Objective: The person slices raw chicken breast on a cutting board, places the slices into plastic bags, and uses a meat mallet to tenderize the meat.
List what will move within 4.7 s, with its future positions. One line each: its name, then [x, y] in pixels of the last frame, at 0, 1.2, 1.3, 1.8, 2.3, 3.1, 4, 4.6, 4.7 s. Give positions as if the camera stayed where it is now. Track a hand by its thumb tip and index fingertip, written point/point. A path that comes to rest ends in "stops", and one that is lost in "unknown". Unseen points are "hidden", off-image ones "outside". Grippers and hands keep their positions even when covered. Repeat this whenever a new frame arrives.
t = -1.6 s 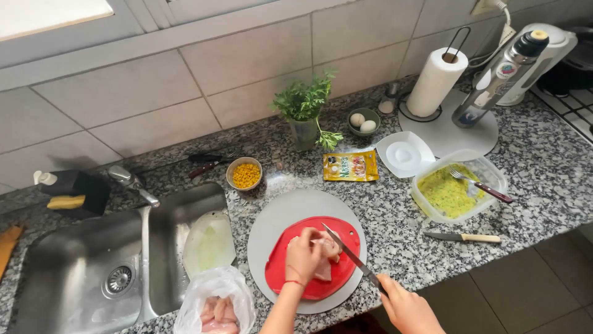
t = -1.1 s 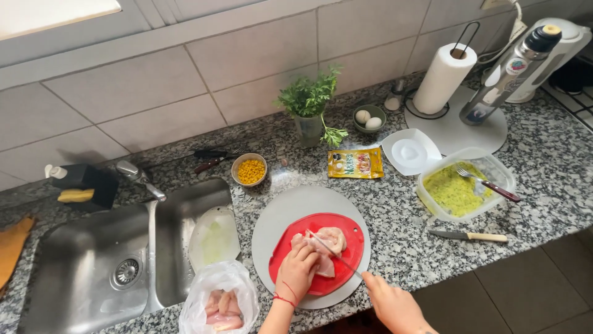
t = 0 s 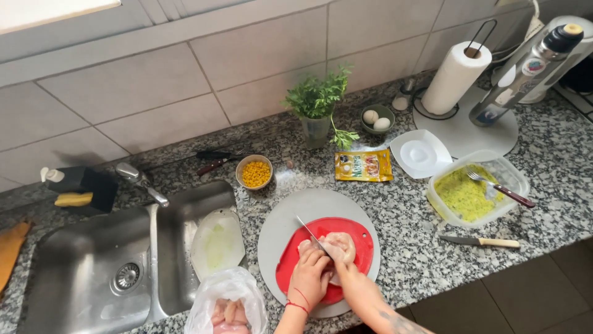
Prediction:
large black-handled kitchen knife: [321, 245] [353, 271] [355, 270] [363, 273] [375, 270] [346, 276] [322, 247] [328, 268] [336, 283]
pink chicken fillet: [313, 251] [323, 263] [325, 262] [323, 263] [338, 265] [323, 265] [316, 254] [317, 264] [319, 265]
left hand: [328, 273]/[329, 264] [322, 270]/[327, 264] [327, 270]/[330, 264] [313, 265]/[306, 254] [335, 262]/[331, 256] [316, 263]/[321, 259] [317, 263]/[319, 256] [312, 265]/[315, 258] [313, 265]/[316, 259]
right hand: [346, 275]/[333, 249] [377, 307]/[376, 291] [378, 306]/[377, 289] [389, 311]/[386, 295] [398, 308]/[397, 296] [363, 303]/[363, 298] [328, 271]/[335, 266] [335, 296]/[343, 291] [344, 311]/[347, 303]

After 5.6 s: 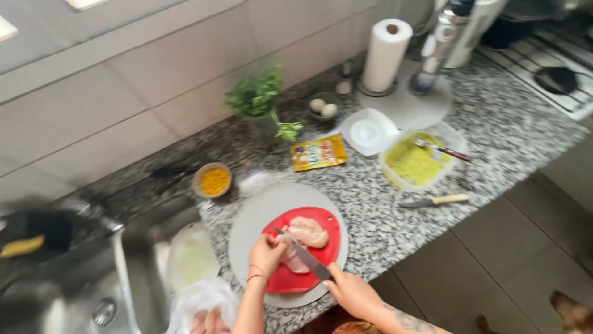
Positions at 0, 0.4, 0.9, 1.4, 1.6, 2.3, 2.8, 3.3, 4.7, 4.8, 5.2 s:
large black-handled kitchen knife: [312, 263] [324, 254] [317, 252] [323, 266] [321, 266] [296, 258] [294, 259] [289, 260] [338, 263] [339, 263] [313, 273]
pink chicken fillet: [293, 256] [298, 247] [295, 255] [289, 261] [287, 259] [280, 258] [276, 258] [272, 257] [293, 260] [295, 258] [288, 256]
left hand: [285, 243]/[274, 246] [292, 237]/[287, 239] [271, 250]/[267, 240] [287, 256]/[289, 263] [280, 255]/[280, 252] [275, 260]/[277, 259] [296, 265]/[286, 268] [283, 264]/[284, 269] [286, 254]/[286, 246] [286, 248]/[292, 241] [272, 255]/[278, 248]
right hand: [326, 284]/[330, 275] [340, 277]/[340, 272] [332, 269]/[335, 263] [345, 283]/[348, 278] [344, 286]/[348, 279] [311, 274]/[317, 267] [310, 278]/[315, 269] [304, 278]/[311, 272] [362, 287]/[369, 284] [363, 286]/[369, 284] [331, 298]/[337, 291]

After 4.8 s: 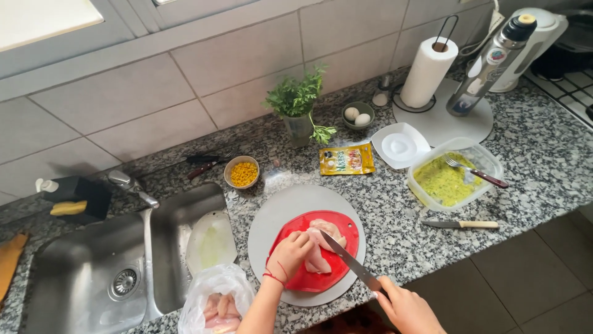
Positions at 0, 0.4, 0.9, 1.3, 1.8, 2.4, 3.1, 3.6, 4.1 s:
large black-handled kitchen knife: [356, 268] [327, 274] [309, 261] [309, 253] [324, 267] [327, 252] [365, 259] [373, 254] [365, 253]
pink chicken fillet: [315, 254] [308, 252] [302, 251] [300, 240] [300, 240] [300, 240] [308, 239] [300, 243] [285, 263]
narrow chicken strip: hidden hidden hidden [275, 254] [280, 268] [272, 263] [282, 274] stops
left hand: [305, 245]/[312, 239] [290, 250]/[297, 244] [288, 256]/[295, 246] [285, 266]/[285, 258] [277, 266]/[282, 266] [282, 262]/[283, 257] [304, 233]/[302, 219] [292, 248]/[296, 238] [275, 252]/[282, 245]
right hand: [377, 295]/[383, 293] [343, 301]/[350, 296] [320, 286]/[326, 278] [328, 281]/[326, 272] [356, 297]/[344, 281] [346, 279]/[348, 274] [386, 286]/[389, 283] [393, 281]/[393, 276] [382, 275]/[386, 272]

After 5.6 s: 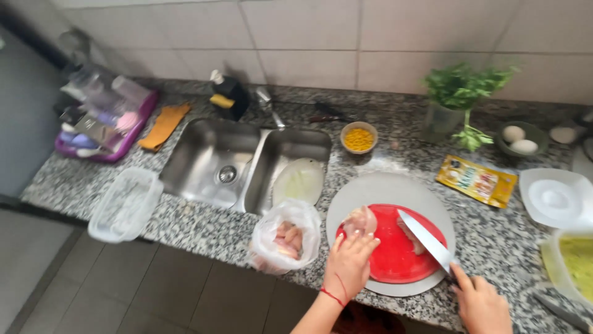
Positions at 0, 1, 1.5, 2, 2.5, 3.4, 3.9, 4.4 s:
clear plastic bag of chicken: [286, 236] [278, 239] [274, 246] [277, 235] [268, 237] [274, 241] stops
pale rounded chicken slice: [361, 222] [349, 220] stops
thick raw chicken breast: hidden hidden hidden hidden [260, 219] [282, 235] [285, 232] [289, 230]
left hand: [366, 260]/[378, 241] [252, 240]/[255, 226] [257, 238]/[263, 232] [267, 231]/[267, 225] [258, 221]/[259, 214] [269, 254]/[268, 237] [270, 255]/[273, 250] [292, 246]/[286, 240]
right hand: [454, 291]/[454, 265] [279, 260]/[281, 254] [282, 267]/[281, 259] [287, 239]/[285, 230] [280, 241]/[277, 221] [298, 234]/[299, 231] [301, 228]/[300, 223] [300, 228]/[300, 222]

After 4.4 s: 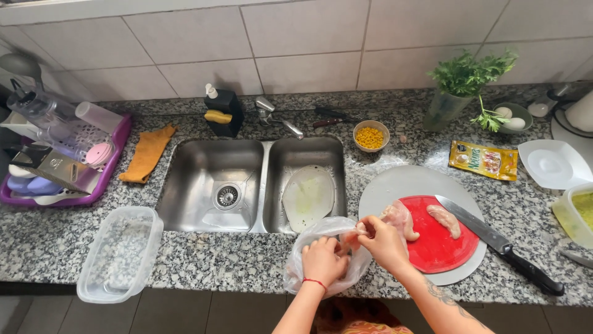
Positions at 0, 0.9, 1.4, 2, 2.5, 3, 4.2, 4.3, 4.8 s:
large black-handled kitchen knife: [493, 239] [493, 239] [493, 239] [493, 239] [493, 239] [493, 239] [480, 253] [481, 250] [466, 260]
thick raw chicken breast: [350, 241] [324, 267] [336, 250] [337, 242] [334, 242] [406, 239] [467, 240] [461, 242] [461, 238]
left hand: [348, 257]/[338, 252] [310, 285]/[316, 274] [312, 273]/[306, 270] [339, 257]/[331, 238] [325, 243]/[326, 235] [312, 244]/[312, 240] [465, 247]/[466, 242] [458, 248]/[463, 237] [454, 243]/[453, 229]
right hand: [363, 236]/[360, 230] [339, 280]/[338, 270] [343, 251]/[348, 244] [344, 235]/[353, 236] [330, 230]/[334, 235] [398, 237]/[404, 241] [504, 287]/[498, 269] [501, 282]/[499, 263] [485, 293]/[484, 270]

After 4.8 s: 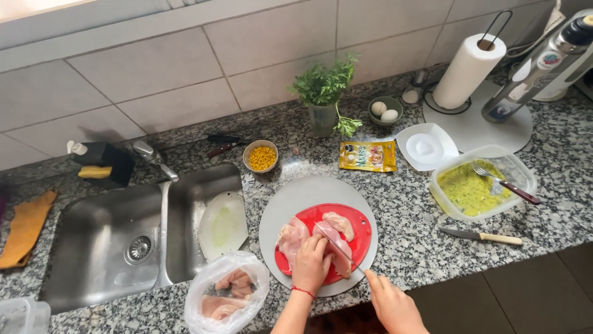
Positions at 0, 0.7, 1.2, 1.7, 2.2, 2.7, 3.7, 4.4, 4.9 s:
large black-handled kitchen knife: [353, 264] [355, 249] [353, 253] [356, 263] [352, 261] [351, 264] [344, 266] [325, 236] [336, 235]
thick raw chicken breast: [335, 250] [335, 246] [335, 251] [334, 254] [333, 253] [332, 253] [329, 252] [323, 246] [325, 251]
left hand: [330, 256]/[327, 243] [328, 253]/[326, 245] [320, 242]/[329, 237] [321, 248]/[326, 236] [319, 249]/[325, 236] [317, 249]/[324, 239] stops
right hand: [372, 293]/[368, 271] [366, 276]/[369, 266] [364, 273]/[369, 273] [368, 287]/[376, 287] [363, 282]/[371, 284] [362, 284]/[370, 284] [351, 286]/[360, 283] [330, 265]/[341, 256] [342, 256]/[348, 231]

